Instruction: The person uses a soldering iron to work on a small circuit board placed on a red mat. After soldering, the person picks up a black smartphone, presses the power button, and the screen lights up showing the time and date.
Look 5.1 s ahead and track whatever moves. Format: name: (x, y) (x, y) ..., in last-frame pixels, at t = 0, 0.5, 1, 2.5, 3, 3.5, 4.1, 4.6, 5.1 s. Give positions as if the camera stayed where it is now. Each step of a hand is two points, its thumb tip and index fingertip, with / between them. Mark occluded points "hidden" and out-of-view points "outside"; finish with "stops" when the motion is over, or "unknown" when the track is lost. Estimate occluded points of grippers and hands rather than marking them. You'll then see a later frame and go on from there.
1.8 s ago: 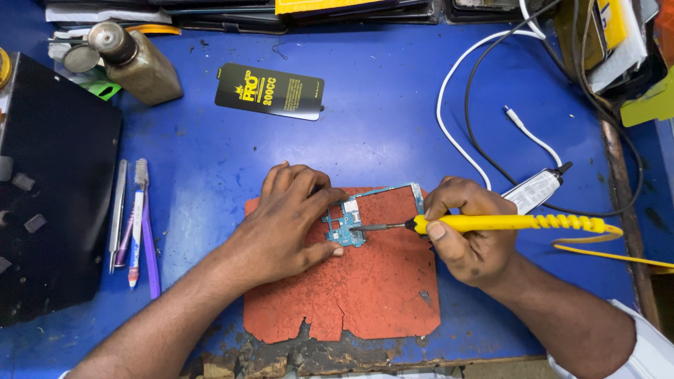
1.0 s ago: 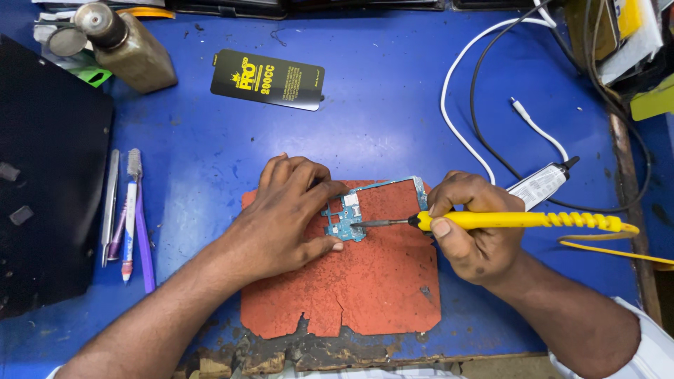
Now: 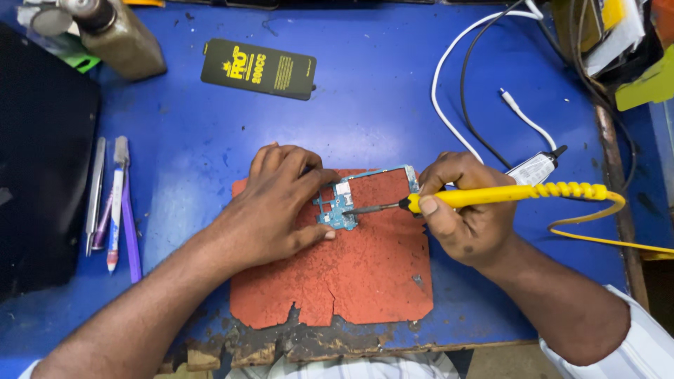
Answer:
right hand: (424, 193)/(432, 191) (433, 186)/(447, 184) (430, 189)/(440, 188) (434, 194)/(443, 190) (427, 193)/(435, 190) stops

